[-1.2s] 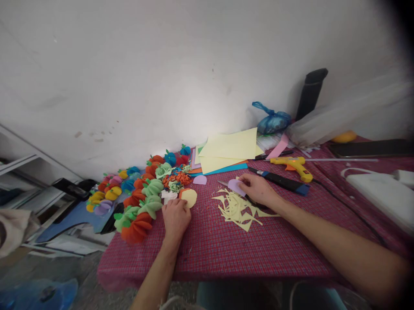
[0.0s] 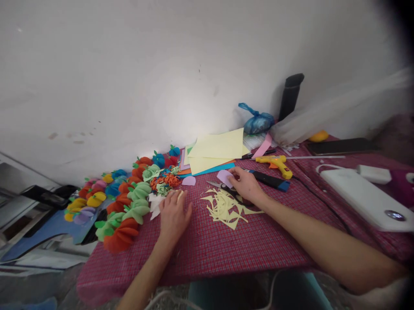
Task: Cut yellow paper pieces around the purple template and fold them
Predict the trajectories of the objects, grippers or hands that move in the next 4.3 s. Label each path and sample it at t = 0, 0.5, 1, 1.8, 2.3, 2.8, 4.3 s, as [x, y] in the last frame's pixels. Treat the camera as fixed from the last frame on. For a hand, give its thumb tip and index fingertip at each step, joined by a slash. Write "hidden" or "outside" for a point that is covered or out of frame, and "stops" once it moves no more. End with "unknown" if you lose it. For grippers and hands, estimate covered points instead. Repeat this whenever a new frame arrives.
purple paper template: [224, 177] [218, 190] [214, 187] [195, 181] [189, 183] stops
black-handled scissors: [232, 192] [232, 192] [232, 192] [232, 192] [232, 192] [232, 187] [237, 168]
left hand: [191, 203]/[188, 192] [215, 191]/[213, 183] [207, 190]/[207, 192] [163, 178]/[162, 175] [190, 185]/[193, 182] [206, 194]/[207, 191] [259, 205]/[257, 198]
right hand: [230, 177]/[227, 174] [218, 186]/[218, 188] [216, 190]/[217, 188] [194, 181]/[197, 184] [237, 192]/[227, 183] [238, 193]/[230, 181] [239, 171]/[241, 163]

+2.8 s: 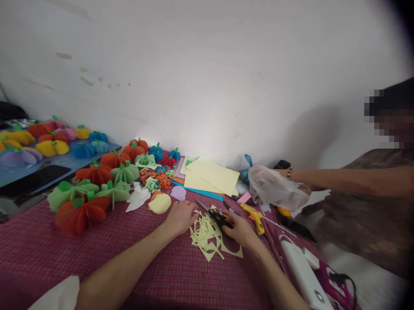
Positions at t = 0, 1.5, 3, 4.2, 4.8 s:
bunch of yellow paper scraps: [207, 233] [203, 227] [199, 232] [197, 219] [183, 215]
black-handled scissors: [219, 218] [238, 205] [230, 220] stops
left hand: [198, 213]/[198, 210] [239, 245]/[237, 238] [178, 229]/[179, 217] [196, 227]/[201, 215] [182, 218]/[183, 219]
right hand: [224, 226]/[220, 211] [238, 209]/[239, 202] [214, 249]/[216, 216] [200, 229]/[193, 230] [205, 213]/[199, 199]

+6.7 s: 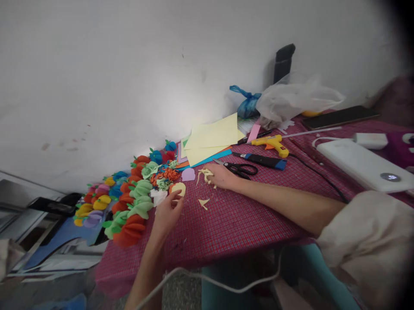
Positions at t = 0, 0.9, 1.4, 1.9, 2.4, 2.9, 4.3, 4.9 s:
bunch of yellow paper scraps: [206, 176] [211, 184] [213, 177] [210, 183] [205, 186] hidden hidden [153, 183]
left hand: [186, 198]/[184, 191] [204, 186]/[205, 185] [216, 185]/[217, 178] [199, 172]/[209, 172] [196, 173]/[210, 168] [202, 177]/[210, 166] [187, 174]/[190, 177] [144, 167]/[151, 176]
right hand: [209, 175]/[205, 175] [201, 174]/[204, 179] [207, 167]/[209, 172] [204, 166]/[204, 177] [197, 187]/[190, 177] [198, 179]/[192, 171] [195, 197]/[188, 190] [199, 187]/[195, 181]

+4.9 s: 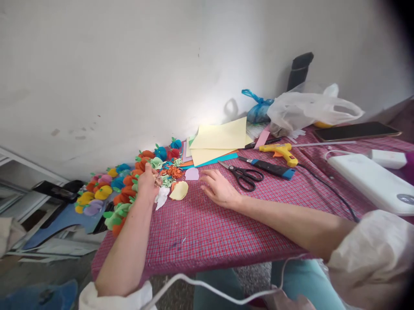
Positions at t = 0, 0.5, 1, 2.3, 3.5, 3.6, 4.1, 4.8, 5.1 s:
bunch of yellow paper scraps: [157, 179] hidden hidden hidden [162, 166] [160, 169] [162, 171] stops
left hand: [150, 162]/[155, 172] [151, 153]/[154, 162] [165, 158]/[166, 164] [165, 161]/[164, 156] [175, 178]/[180, 176] [176, 180]/[182, 179] [178, 182]/[179, 185] [160, 173]/[161, 170] [173, 184]/[173, 177]
right hand: [203, 187]/[199, 182] [204, 188]/[201, 183] [205, 184]/[204, 181] [207, 188]/[206, 187] [209, 188]/[207, 187] [209, 188]/[207, 188] [209, 188]/[207, 189] [211, 184]/[207, 183] [214, 181]/[207, 175]

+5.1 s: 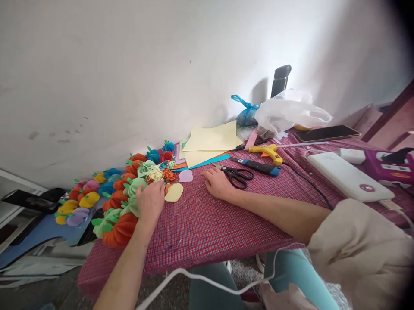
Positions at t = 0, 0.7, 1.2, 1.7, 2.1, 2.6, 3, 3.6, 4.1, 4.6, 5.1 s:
left hand: [167, 185]/[168, 179] [189, 214]/[192, 204] [202, 193]/[205, 192] [200, 193]/[200, 195] [205, 201]/[207, 204] [169, 205]/[171, 208] [179, 215]/[184, 210] [174, 193]/[170, 193] [173, 194]/[171, 193] [170, 191]/[170, 189] [168, 191]/[167, 191]
right hand: [208, 181]/[201, 175] [206, 213]/[198, 214] [217, 187]/[210, 186] [224, 176]/[219, 179] [222, 181]/[217, 183] [221, 183]/[217, 186] [221, 186]/[216, 189] [220, 187]/[216, 191] [220, 189]/[216, 193] [219, 186]/[212, 183] [218, 190]/[213, 191]

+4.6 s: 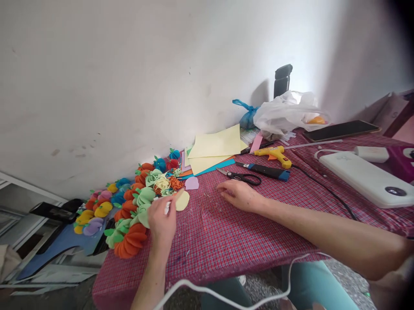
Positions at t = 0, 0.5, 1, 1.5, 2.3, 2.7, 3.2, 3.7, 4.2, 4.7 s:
stack of rounded yellow paper cutouts: [182, 201] [182, 201] [182, 199] [182, 200] [191, 199] [196, 202] [182, 199] [180, 202] [183, 196] [184, 195]
left hand: [174, 201]/[175, 199] [174, 200]/[173, 199] [184, 201]/[176, 202] [185, 202]/[175, 202] [189, 205]/[189, 205] [198, 211]/[196, 206] [186, 190]/[192, 190] [171, 190]/[182, 191] [179, 193]/[186, 191] [183, 196]/[185, 190]
right hand: [224, 194]/[217, 190] [224, 198]/[219, 199] [224, 200]/[221, 202] [224, 200]/[220, 203] [197, 203]/[199, 210] [196, 199]/[198, 205] [190, 202]/[188, 204] [185, 207]/[182, 200] [186, 201]/[181, 196] [186, 202]/[180, 196]

